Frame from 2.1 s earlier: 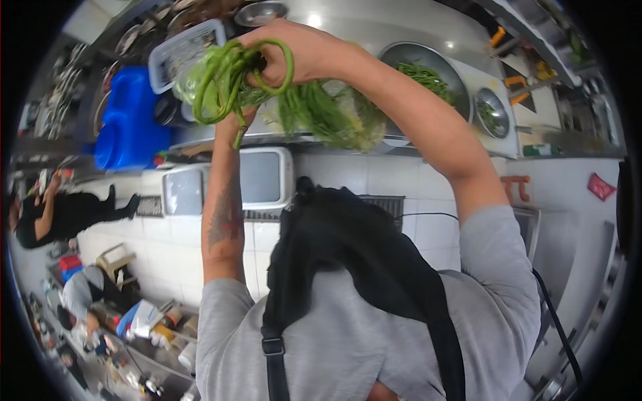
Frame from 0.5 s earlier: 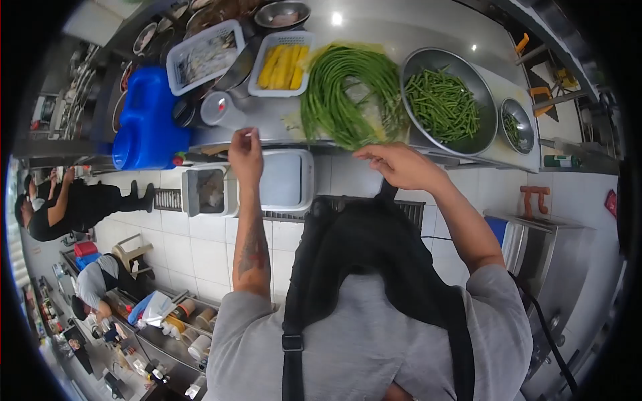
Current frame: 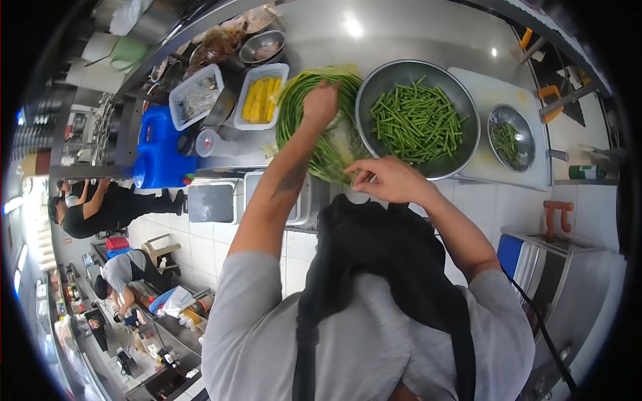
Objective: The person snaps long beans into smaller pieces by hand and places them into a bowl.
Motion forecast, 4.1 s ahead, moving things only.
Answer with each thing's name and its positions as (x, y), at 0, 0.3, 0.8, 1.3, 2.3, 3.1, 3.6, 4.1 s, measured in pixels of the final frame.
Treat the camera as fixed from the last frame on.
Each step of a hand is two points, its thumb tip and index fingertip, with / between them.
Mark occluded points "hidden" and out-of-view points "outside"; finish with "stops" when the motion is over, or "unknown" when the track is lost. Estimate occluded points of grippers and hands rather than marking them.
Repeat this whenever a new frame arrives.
long green bean: hidden hidden (259, 48) (323, 72) (384, 115) (387, 104) (383, 114) (382, 118)
left hand: (329, 93)/(332, 88) (313, 86)/(312, 84) (222, 67)/(226, 59) (307, 92)/(307, 77) (384, 115)/(382, 120) (381, 105)/(384, 112) (385, 112)/(382, 118) (378, 113)/(379, 122)
right hand: (359, 188)/(351, 170) (371, 168)/(362, 144) (327, 74)/(321, 61) (371, 74)/(365, 72) (406, 120)/(402, 112) (421, 94)/(415, 94) (416, 112)/(411, 99) (401, 119)/(397, 113)

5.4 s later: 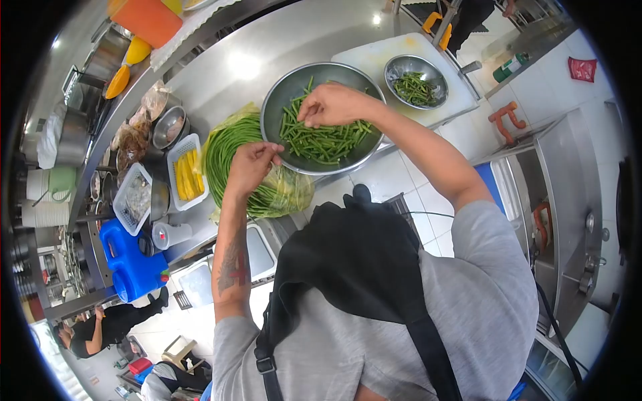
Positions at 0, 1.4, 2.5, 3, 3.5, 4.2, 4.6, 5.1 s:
long green bean: (282, 146) (302, 118) hidden hidden hidden hidden hidden hidden
long green bean: hidden hidden (118, 160) (136, 166) (198, 161) (236, 190) (280, 154) (294, 140)
left hand: (278, 145)/(284, 150) (292, 119)/(292, 108) (97, 203)/(103, 194) (125, 220)/(129, 217) (192, 194)/(196, 190) (225, 225)/(216, 222) (282, 156)/(283, 154) (292, 134)/(308, 143)
right hand: (308, 123)/(302, 118) (312, 116)/(309, 113) (229, 160)/(221, 147) (251, 159)/(241, 167) (248, 155)/(229, 134) (264, 175)/(261, 172) (299, 134)/(302, 133) (320, 114)/(313, 97)

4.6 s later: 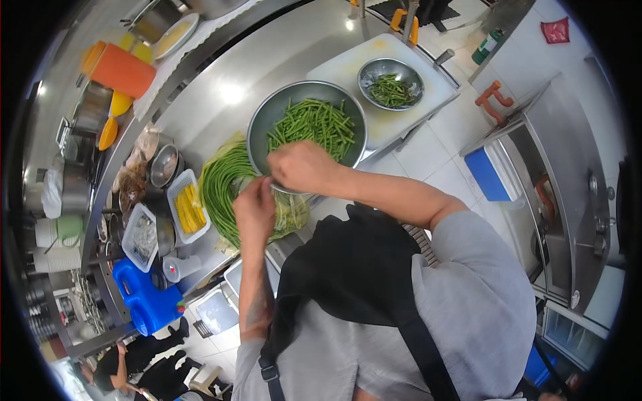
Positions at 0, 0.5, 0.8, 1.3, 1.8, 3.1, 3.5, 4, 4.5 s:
long green bean: (267, 180) (277, 166) (271, 167) (268, 161) (275, 165) (277, 173) (278, 175) (279, 176) hidden
left hand: (268, 183)/(270, 180) (273, 160)/(290, 167) (268, 171)/(280, 175) (268, 163)/(277, 167) (272, 165)/(281, 170) (273, 174)/(284, 179) (274, 177)/(286, 180) (265, 185)/(277, 187) (204, 205)/(209, 202)
right hand: (280, 159)/(283, 158) (295, 138)/(287, 122) (286, 153)/(283, 149) (276, 136)/(268, 129) (288, 151)/(285, 149) (290, 161)/(287, 158) (286, 161)/(276, 157) (292, 166)/(288, 162) (420, 86)/(425, 81)

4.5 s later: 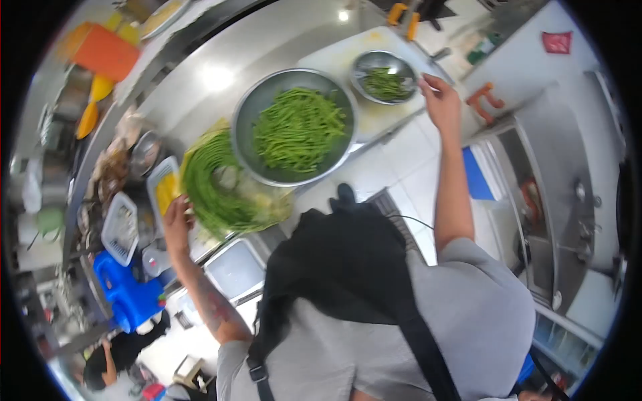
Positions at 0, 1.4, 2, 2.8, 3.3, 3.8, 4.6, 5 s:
long green bean: hidden (157, 125) (149, 182) (244, 137) (254, 149) (262, 156) (263, 141) (263, 153)
left hand: (185, 196)/(190, 192) (155, 164)/(153, 151) (142, 208)/(138, 190) (226, 141)/(230, 147) (253, 147)/(249, 147) (252, 158)/(254, 161) (265, 147)/(266, 151) (259, 152)/(262, 157)
right hand: (417, 81)/(422, 77) (301, 151)/(294, 139) (200, 139)/(192, 141) (319, 108)/(310, 94) (268, 125)/(270, 125) (346, 95)/(343, 95) (278, 118)/(275, 113) (272, 149)/(273, 146)

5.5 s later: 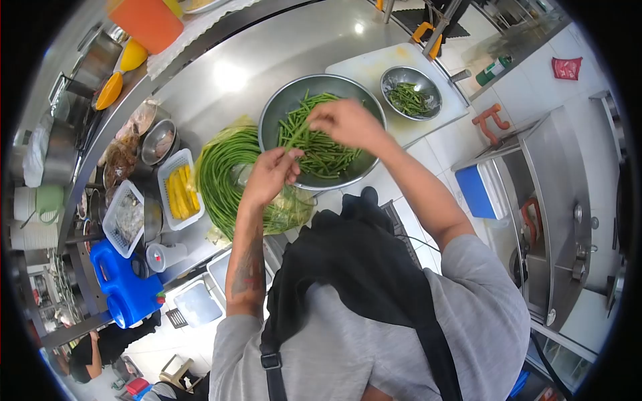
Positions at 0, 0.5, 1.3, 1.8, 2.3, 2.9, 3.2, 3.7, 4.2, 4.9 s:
long green bean: (293, 142) (295, 157) (294, 157) (301, 157) (295, 161) (287, 160) (302, 161) hidden hidden hidden
left hand: (292, 151)/(303, 157) (293, 160)/(293, 168) (292, 157)/(292, 162) (302, 160)/(304, 166) (288, 163)/(300, 169) (277, 159)/(287, 160) (290, 158)/(289, 142) (211, 172)/(209, 171) (212, 164)/(208, 166) (113, 203)/(117, 194)
right hand: (312, 133)/(308, 127) (309, 139)/(299, 131) (317, 135)/(310, 127) (315, 154)/(314, 148) (318, 148)/(313, 138) (303, 151)/(298, 136) (313, 157)/(315, 153) (408, 108)/(412, 104) (335, 143)/(332, 129) (197, 178)/(187, 173)

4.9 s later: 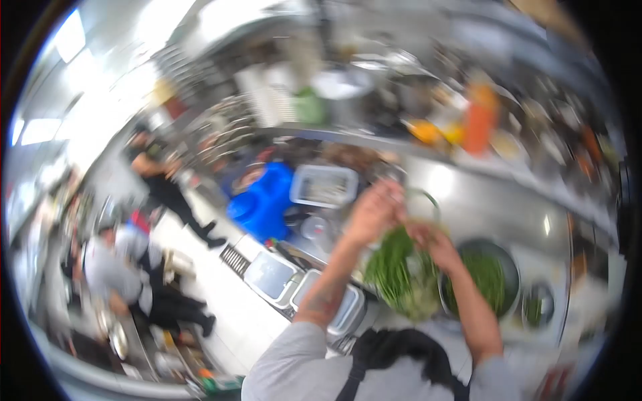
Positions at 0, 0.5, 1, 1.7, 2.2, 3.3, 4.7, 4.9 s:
long green bean: (431, 198) (384, 229) (406, 245) (468, 275) (474, 291) (465, 314) (458, 315) (456, 319)
left hand: (395, 193)/(397, 191) (347, 240)/(351, 236) (377, 245)/(378, 239) (466, 276)/(463, 275) (470, 293)/(470, 293) (476, 301)/(474, 306) (476, 295)/(474, 302) (475, 296)/(473, 302)
right hand: (418, 234)/(413, 224) (404, 270)/(398, 264) (478, 251)/(478, 249) (487, 277)/(487, 274) (531, 304)/(536, 295) (489, 306)/(488, 297) (487, 300)/(485, 292) (490, 299)/(487, 293)

